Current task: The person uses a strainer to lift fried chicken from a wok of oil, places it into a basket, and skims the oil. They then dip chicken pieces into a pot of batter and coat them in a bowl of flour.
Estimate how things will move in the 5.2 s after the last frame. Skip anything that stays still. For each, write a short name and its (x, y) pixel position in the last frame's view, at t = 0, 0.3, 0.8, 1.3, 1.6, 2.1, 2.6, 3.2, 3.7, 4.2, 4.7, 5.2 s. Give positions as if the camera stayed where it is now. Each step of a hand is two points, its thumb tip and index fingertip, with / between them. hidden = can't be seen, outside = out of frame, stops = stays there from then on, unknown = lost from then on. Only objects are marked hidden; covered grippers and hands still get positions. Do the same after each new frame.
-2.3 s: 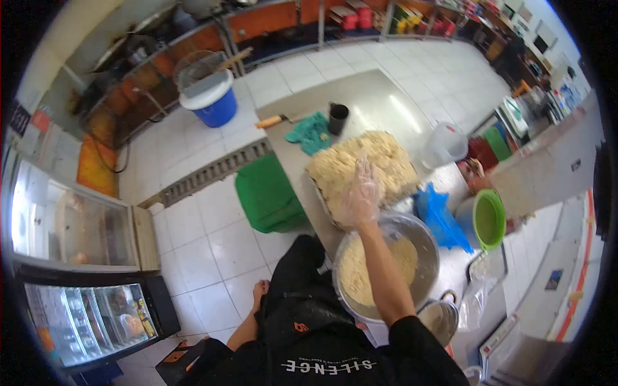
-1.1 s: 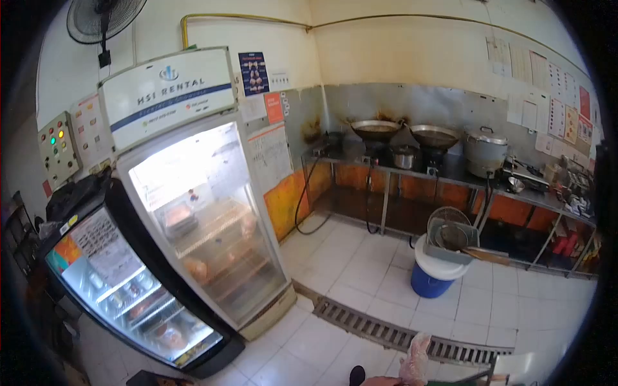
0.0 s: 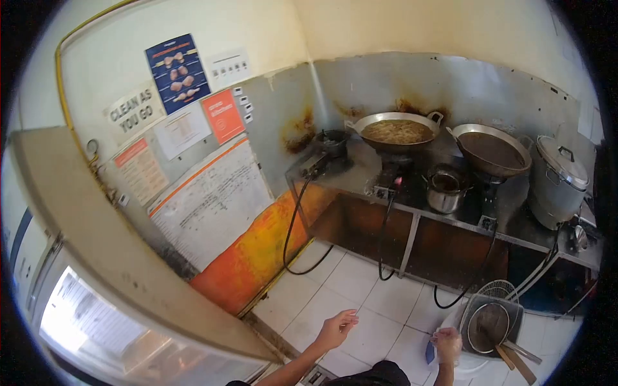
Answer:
small mesh skimmer: (445, 181) (445, 181) (445, 181) (447, 163) (454, 171) (453, 148) (425, 119) (414, 139) (394, 142) (384, 130) (399, 126) (414, 141)
left hand: (355, 323)/(356, 311) (381, 270)/(380, 261) (358, 239)/(358, 237) (337, 251)/(336, 254) (349, 244)/(349, 247) (344, 254)/(344, 257) (344, 239)/(344, 243) (338, 240)/(338, 243) (330, 251)/(331, 254) stops
right hand: (444, 331)/(442, 332) (466, 224)/(461, 226) (454, 192)/(454, 196) (464, 180)/(467, 176) (467, 190)/(471, 187) (456, 166)/(459, 169) (424, 125)/(429, 125) (418, 138)/(420, 139) (400, 127)/(405, 130) (396, 122)/(398, 123) (407, 120)/(409, 115) (421, 134)/(423, 135)

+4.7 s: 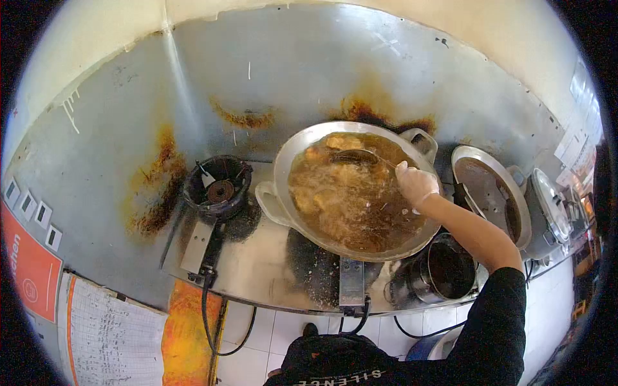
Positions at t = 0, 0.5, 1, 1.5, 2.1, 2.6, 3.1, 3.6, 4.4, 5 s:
small mesh skimmer: (355, 157) (377, 179) (356, 200) (328, 167) (354, 121) (406, 156) (460, 258) (443, 264) stops
large steel-handled strainer: (468, 354) (468, 354) (468, 354) (468, 354) (468, 354) (468, 354) (468, 354) (468, 354) (463, 353) (506, 334)
left hand: (282, 365)/(284, 366) (281, 367)/(284, 368) (280, 366)/(282, 367) (280, 365)/(283, 365) (277, 360)/(280, 361) (273, 354)/(276, 355) (334, 325)/(331, 326) (349, 312)/(339, 311) (421, 377)/(414, 376) (412, 383)/(410, 382)
right hand: (408, 181)/(408, 165) (421, 200)/(423, 198) (410, 226)/(410, 226) (391, 187)/(389, 184) (425, 151)/(426, 145) (460, 219)/(459, 217) (468, 333)/(471, 327) (510, 335)/(502, 343) (506, 353)/(506, 353) (529, 359)/(527, 360)

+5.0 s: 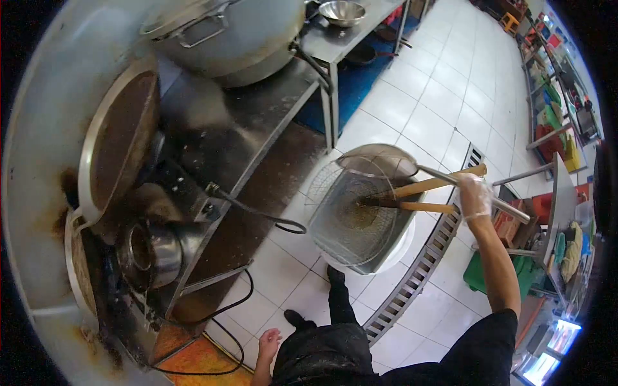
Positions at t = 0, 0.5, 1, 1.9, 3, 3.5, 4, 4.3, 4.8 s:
large steel-handled strainer: (378, 162) (385, 188) (37, 227) (80, 286) (78, 302) (72, 291) (71, 286) (73, 288) (74, 296)
large batch of fried chicken: hidden hidden hidden (73, 358) (69, 358) (62, 344) (62, 341) (62, 344) (66, 353)
left hand: (275, 333)/(276, 330) (193, 342)/(195, 339) (209, 343)/(210, 344) (235, 369)/(238, 370) (232, 372)/(234, 373) (228, 365)/(229, 366) (191, 371)/(191, 369) (169, 368)/(169, 365) (133, 378)/(134, 370)
right hand: (467, 183)/(465, 186) (397, 314)/(397, 313) (100, 373)/(96, 355) (84, 331)/(87, 336) (87, 346)/(92, 350) (85, 340)/(88, 344) (90, 340)/(93, 344) (92, 343)/(94, 346) (101, 357)/(103, 359)

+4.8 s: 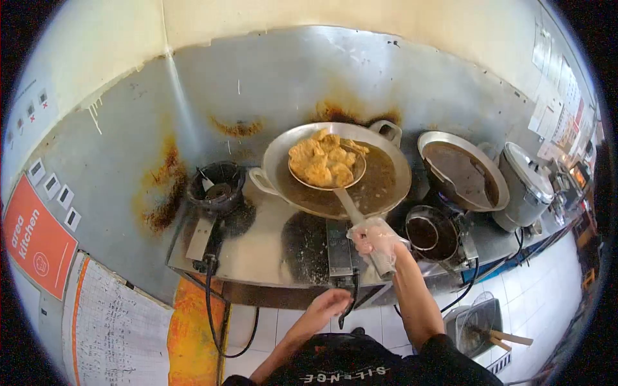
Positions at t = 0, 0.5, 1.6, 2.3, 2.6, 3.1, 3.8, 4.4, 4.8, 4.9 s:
large steel-handled strainer: (328, 164) (323, 162) (334, 132) (325, 124) (333, 101) (377, 160) (516, 172) (545, 289) (525, 313) (508, 320)
large batch of fried chicken: (323, 160) (317, 156) (332, 128) (323, 119) (322, 96) (343, 150) (460, 133) (537, 289) (521, 314) (502, 321)
left hand: (344, 303)/(349, 297) (369, 263)/(374, 252) (403, 259)/(385, 229) (400, 268)/(384, 236) (395, 267)/(388, 245) (382, 293)/(379, 262) (474, 314)/(464, 286) (418, 349)/(416, 348) (349, 363)/(348, 364) (349, 371)/(349, 371)
right hand: (357, 244)/(364, 249) (345, 251)/(350, 249) (361, 212)/(363, 222) (358, 217)/(354, 222) (356, 212)/(358, 215) (353, 249)/(361, 259) (483, 271)/(480, 268) (527, 359)/(526, 357) (492, 366)/(493, 367) (472, 367)/(476, 366)

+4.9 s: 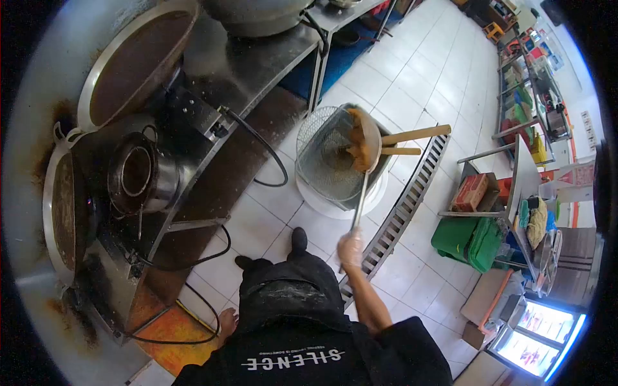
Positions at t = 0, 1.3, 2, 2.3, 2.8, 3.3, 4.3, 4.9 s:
large steel-handled strainer: (365, 140) (302, 66) (32, 211) (40, 261) (43, 284) (38, 284) hidden hidden
large batch of fried chicken: (357, 143) (332, 162) stops
small batch of fried chicken: hidden hidden hidden hidden (45, 289) (39, 287) hidden (30, 285)
left hand: (232, 310)/(233, 309) (231, 313)/(233, 313) (204, 329)/(206, 328) (228, 338)/(231, 338) (176, 322)/(178, 320) (216, 328)/(216, 326) (209, 321)/(209, 322) (205, 315)/(206, 316)
right hand: (348, 234)/(356, 227) (335, 247)/(330, 231) (58, 215)/(60, 209) (55, 271)/(60, 272) (57, 282)/(63, 290) (57, 291)/(61, 294) (50, 302)/(52, 298) (56, 303)/(56, 298)

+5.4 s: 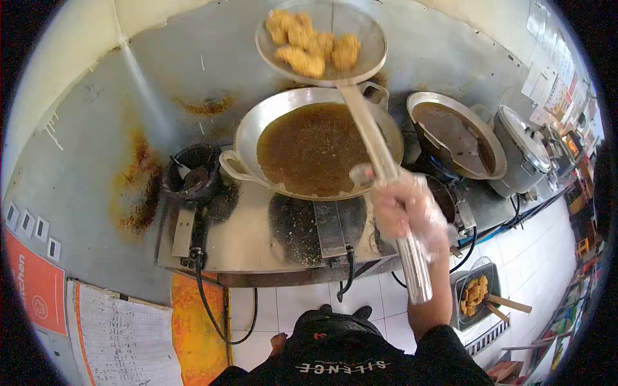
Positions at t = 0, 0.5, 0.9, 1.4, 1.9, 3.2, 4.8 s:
small mesh skimmer: (418, 202) (418, 202) (418, 202) (418, 202) (418, 202) (418, 202) (441, 195)
large steel-handled strainer: (322, 41) (313, 112) (308, 24) (345, 111) (568, 138) (486, 292) (476, 284)
small batch of fried chicken: (310, 44) (306, 116) (304, 26) (332, 116) (535, 100) hidden hidden
left hand: (291, 337)/(287, 336) (285, 335)/(285, 335) (287, 340)/(285, 340) (288, 337)/(283, 337) (295, 325)/(291, 326) (342, 335)/(340, 334) (282, 328)/(285, 328)
right hand: (381, 190)/(368, 177) (355, 205)/(348, 199) (376, 142)/(358, 135) (382, 213)/(371, 207) (520, 219)/(513, 207) (445, 331)/(457, 327) (483, 233)/(483, 225)

